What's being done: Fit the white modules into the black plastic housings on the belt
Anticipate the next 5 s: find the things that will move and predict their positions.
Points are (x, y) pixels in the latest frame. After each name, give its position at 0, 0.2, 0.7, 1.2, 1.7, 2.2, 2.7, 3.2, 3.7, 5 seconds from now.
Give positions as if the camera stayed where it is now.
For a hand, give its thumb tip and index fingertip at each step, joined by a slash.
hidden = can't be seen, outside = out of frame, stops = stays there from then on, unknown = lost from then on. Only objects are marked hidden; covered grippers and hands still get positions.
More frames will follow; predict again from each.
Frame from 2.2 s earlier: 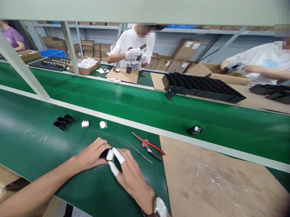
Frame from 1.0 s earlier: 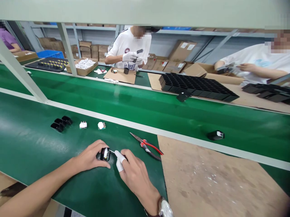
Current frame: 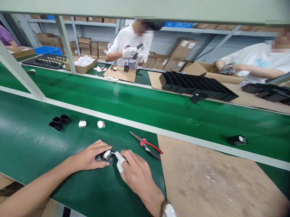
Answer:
metal tweezers: (114, 153) (115, 153) (116, 154) (115, 154) (124, 147) (120, 145) (122, 145) (121, 146) (127, 140) (135, 152)
black plastic housing: (104, 157) (104, 156) (104, 157) (104, 157) (106, 159) (107, 159) (110, 160) (111, 146) (130, 168) (95, 114)
white module: (107, 155) (110, 155) (110, 156) (110, 156) (111, 156) (113, 156) (116, 158) (122, 160) (130, 163) (96, 111)
black plastic housing: (66, 119) (66, 119) (66, 119) (66, 119) (66, 119) (66, 119) (66, 119) (66, 119) (66, 119) (75, 135)
left hand: (109, 163)/(115, 148) (108, 163)/(114, 154) (109, 163)/(113, 155) (108, 163)/(113, 155) (108, 163)/(114, 153) (107, 163)/(113, 152) (107, 161)/(113, 152) (100, 135)/(100, 133) (109, 155)/(110, 155) (79, 141)/(77, 119)
right hand: (126, 161)/(122, 168) (127, 160)/(123, 167) (124, 159)/(121, 165) (126, 159)/(122, 165) (132, 151)/(125, 148) (126, 152)/(120, 145) (125, 154)/(118, 148) (129, 152)/(122, 146) (135, 150)/(129, 145) (101, 131)/(98, 122)

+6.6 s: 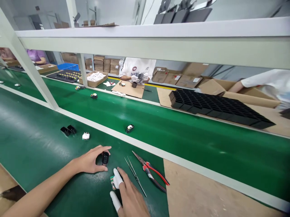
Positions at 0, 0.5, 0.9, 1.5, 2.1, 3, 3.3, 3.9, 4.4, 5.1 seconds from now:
black plastic housing: (105, 159) (104, 160) (105, 159) (104, 161) (105, 170) (105, 172) (105, 172) (106, 173) (105, 173) (104, 169)
white module: (115, 182) (114, 181) (114, 179) (115, 177) (110, 177) (110, 176) (111, 176) (110, 176) (108, 172) (106, 168)
left hand: (106, 170)/(112, 147) (105, 170)/(111, 149) (102, 171)/(107, 149) (104, 171)/(108, 149) (105, 176)/(111, 156) (106, 177)/(113, 159) (106, 177)/(113, 159) (108, 180)/(114, 162) (107, 180)/(113, 161) (104, 173)/(111, 157)
right hand: (120, 192)/(115, 183) (119, 183)/(114, 173) (121, 185)/(119, 169) (122, 183)/(116, 170) (117, 185)/(116, 172) (115, 183)/(116, 166) (116, 184)/(118, 166) (116, 184)/(116, 169) (107, 185)/(107, 173) (111, 175)/(109, 162)

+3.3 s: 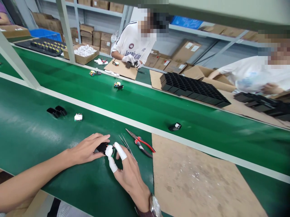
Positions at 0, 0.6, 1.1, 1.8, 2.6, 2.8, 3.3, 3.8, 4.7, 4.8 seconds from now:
metal tweezers: (128, 147) (128, 147) (128, 147) (128, 147) (113, 146) (112, 146) (114, 148) (113, 146) (122, 140) (121, 138)
black plastic housing: (102, 148) (103, 147) (97, 149) (90, 151) (100, 146) (100, 147) (100, 148) (102, 149) (120, 149) (121, 149)
white module: (109, 151) (107, 149) (101, 148) (92, 150) (101, 144) (101, 145) (101, 147) (104, 147) (123, 148) (124, 145)
left hand: (103, 152)/(110, 136) (105, 155)/(111, 138) (104, 154)/(109, 138) (101, 149)/(107, 134) (103, 151)/(108, 134) (103, 152)/(109, 135) (102, 152)/(108, 142) (103, 152)/(106, 144) (105, 150)/(108, 150) (105, 143)/(104, 141)
right hand: (114, 156)/(116, 141) (113, 157)/(113, 144) (105, 158)/(104, 149) (109, 150)/(106, 139) (123, 153)/(116, 153) (121, 153)/(113, 151) (121, 153)/(115, 154) (122, 151)/(115, 148) (121, 149)/(116, 141) (121, 147)/(118, 140)

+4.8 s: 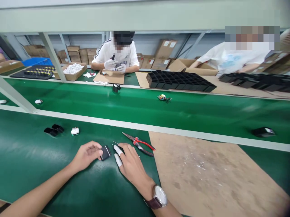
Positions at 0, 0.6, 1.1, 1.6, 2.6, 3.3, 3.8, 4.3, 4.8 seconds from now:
metal tweezers: (118, 144) (119, 146) (118, 145) (127, 150) stops
black plastic housing: (105, 153) (111, 137) (116, 116) stops
white module: (107, 152) (103, 129) (198, 123) stops
black plastic housing: (58, 128) (58, 128) (58, 128) (63, 133) hidden (97, 150) (98, 156) (99, 157) (100, 158)
white module: (75, 131) (75, 131) (75, 131) (75, 131) (107, 152) (107, 155) (105, 156) stops
left hand: (102, 152)/(102, 150) (99, 131)/(99, 132) (82, 113)/(80, 109) (68, 133)/(68, 127) unknown
right hand: (119, 153)/(115, 146) (122, 152)/(118, 144) (122, 151)/(118, 145) (105, 150)/(98, 143) (111, 162)/(107, 150) (113, 158)/(107, 149) (112, 162)/(105, 154) (110, 162)/(103, 155) (110, 163)/(104, 157)

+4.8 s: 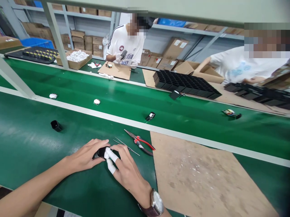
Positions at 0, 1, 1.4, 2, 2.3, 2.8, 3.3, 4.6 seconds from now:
metal tweezers: (127, 146) (127, 146) (127, 146) (127, 146) (127, 146) (127, 146) (114, 151) (117, 156)
black plastic housing: (101, 153) (103, 158) (103, 161) (103, 161) (103, 161) (104, 157) (102, 156) (102, 156)
white module: (107, 153) (102, 154) (102, 156) (102, 156) (102, 156) (104, 153) stops
white module: (97, 102) (97, 102) (118, 107) (79, 128) stops
white module: (53, 96) (53, 96) (53, 96) (82, 104) (97, 113) (98, 131) stops
left hand: (103, 157)/(109, 141) (104, 130)/(110, 119) (118, 110)/(122, 104) (85, 107)/(85, 101) (94, 116)/(98, 114) (102, 165)/(106, 146) (102, 159)/(106, 144) (102, 161)/(108, 155)
right hand: (111, 158)/(106, 152) (103, 161)/(102, 155) (108, 164)/(101, 158) (109, 164)/(102, 159) (109, 165)/(101, 163) (110, 160)/(105, 151) (122, 156)/(116, 150) (127, 156)/(121, 156)

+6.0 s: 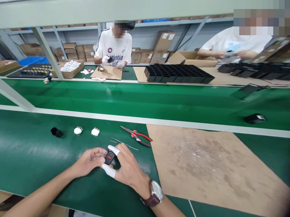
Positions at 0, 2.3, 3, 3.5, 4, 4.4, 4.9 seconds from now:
black plastic housing: (110, 158) (104, 114) stops
black plastic housing: (56, 132) (89, 147) (91, 147) (91, 150) (91, 153) (96, 151) (98, 151)
white module: (95, 131) (110, 149) (112, 149) (109, 151) (106, 153) stops
left hand: (105, 159)/(110, 157) (100, 156)/(100, 133) (101, 158)/(102, 136) unknown
right hand: (106, 161)/(108, 147) (117, 153)/(110, 139) (117, 155)/(111, 144) unknown

